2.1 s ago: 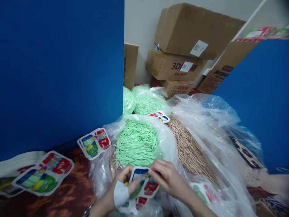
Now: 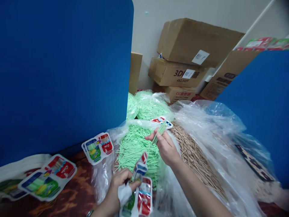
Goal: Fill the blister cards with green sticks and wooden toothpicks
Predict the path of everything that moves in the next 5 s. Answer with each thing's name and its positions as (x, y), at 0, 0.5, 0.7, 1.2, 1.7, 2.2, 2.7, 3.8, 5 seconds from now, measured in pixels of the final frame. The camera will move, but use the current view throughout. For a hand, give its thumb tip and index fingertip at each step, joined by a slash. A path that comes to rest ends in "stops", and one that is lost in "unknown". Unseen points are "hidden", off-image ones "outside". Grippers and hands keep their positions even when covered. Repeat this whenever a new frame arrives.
printed blister card: (139, 171) (139, 163) (138, 161) (137, 163) (132, 156) (135, 166) (132, 165) (100, 148) (100, 147)
bunch of green sticks: (160, 132) (155, 144) (149, 148) hidden hidden hidden hidden hidden hidden
left hand: (136, 180)/(129, 186) (138, 169)/(135, 176) (137, 166)/(136, 172) (137, 166)/(137, 168) (129, 169)/(129, 169) (133, 173)/(132, 173) (133, 170)/(132, 172) (101, 149)/(97, 148) (126, 164)/(128, 167)
right hand: (158, 133)/(153, 133) (151, 147)/(144, 147) (146, 152)/(140, 147) (142, 157)/(135, 144) (149, 153)/(147, 151) (149, 153)/(150, 145) (142, 159)/(136, 145) (148, 186)/(149, 177) (148, 181)/(149, 178)

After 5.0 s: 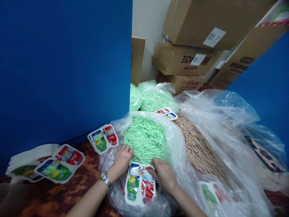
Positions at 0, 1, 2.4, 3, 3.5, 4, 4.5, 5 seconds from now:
printed blister card: (141, 183) (143, 181) hidden (157, 170) (157, 172) (169, 168) (185, 164) (186, 161)
bunch of wooden toothpicks: hidden hidden hidden hidden (210, 152) (211, 160) (237, 151) (204, 151)
left hand: (130, 153)/(132, 156) (135, 169)/(135, 166) unknown
right hand: (152, 169)/(152, 166) (155, 167)/(156, 170) (205, 158)/(201, 158) (213, 163)/(207, 161) (209, 153)/(207, 156) (209, 153)/(206, 155) (234, 149)/(224, 146) (198, 152)/(190, 150)

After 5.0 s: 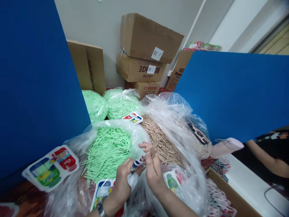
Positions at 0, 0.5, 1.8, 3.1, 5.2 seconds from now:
printed blister card: (137, 165) (131, 165) (99, 163) (95, 156) (104, 162)
left hand: (140, 166)/(138, 175) (137, 167)/(134, 171) (103, 162)/(93, 172) (96, 166)/(95, 169) unknown
right hand: (148, 152)/(143, 151) (138, 161)/(132, 148) (101, 157)/(103, 157) (125, 145)/(123, 148) (115, 149)/(117, 149)

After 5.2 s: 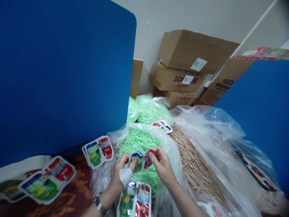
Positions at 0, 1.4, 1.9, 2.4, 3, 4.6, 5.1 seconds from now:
printed blister card: (142, 160) (101, 153) stops
printed blister card: (135, 200) (135, 205) (139, 199) (149, 179) (154, 181) (157, 180) (156, 181)
stack of printed blister cards: (135, 202) (135, 207) (139, 201) (149, 181) (155, 187) (161, 178) (161, 178)
right hand: (152, 152)/(152, 152) (148, 203)/(145, 180) (151, 191)/(152, 169) (160, 173)/(159, 174) (162, 169)/(160, 174) (195, 177)/(196, 177) (197, 176)/(194, 175)

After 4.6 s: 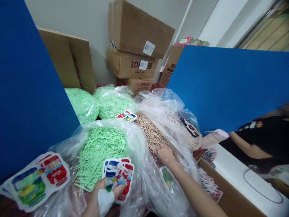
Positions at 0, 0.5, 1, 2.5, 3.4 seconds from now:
printed blister card: (116, 180) (117, 180) hidden (150, 166) (136, 180)
bunch of wooden toothpicks: hidden hidden (161, 144) (166, 175) hidden
right hand: (157, 151)/(158, 151) (159, 149)/(157, 149) (161, 139)/(158, 143) (153, 166)/(154, 171) (150, 150)/(145, 148)

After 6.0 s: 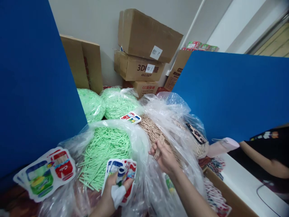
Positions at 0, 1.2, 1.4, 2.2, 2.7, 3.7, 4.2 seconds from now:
printed blister card: hidden (123, 173) (123, 173) (113, 183) (114, 191) (119, 185) (114, 182)
bunch of wooden toothpicks: (159, 148) (144, 160) (140, 161) hidden hidden hidden hidden
right hand: (159, 141)/(154, 143) (140, 160)/(136, 161) (137, 161)/(131, 162) (111, 193)/(118, 187) (125, 145)/(121, 143) (127, 136)/(124, 136) (122, 135)/(120, 130)

